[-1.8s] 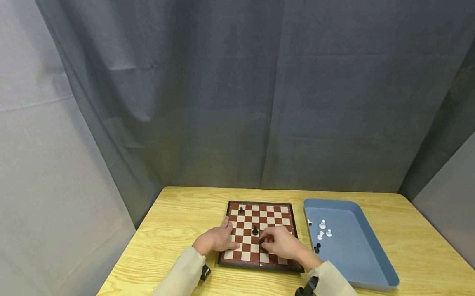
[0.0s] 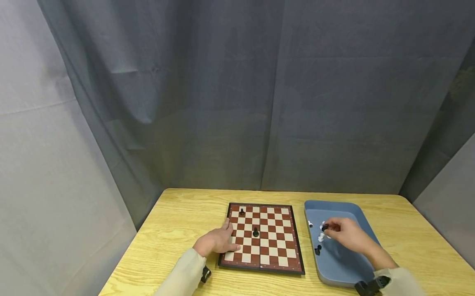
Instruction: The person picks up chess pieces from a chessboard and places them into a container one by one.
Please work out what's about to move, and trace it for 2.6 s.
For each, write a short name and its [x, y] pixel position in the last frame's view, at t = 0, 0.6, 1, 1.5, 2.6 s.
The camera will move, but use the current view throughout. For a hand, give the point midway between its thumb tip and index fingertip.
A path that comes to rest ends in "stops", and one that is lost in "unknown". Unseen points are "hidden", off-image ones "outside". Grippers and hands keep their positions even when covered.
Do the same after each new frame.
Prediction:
black chess knight: [325, 227] [337, 230] [338, 233] [330, 249] hidden
right hand: [327, 229] [338, 231] [342, 233] [340, 232] [290, 228]

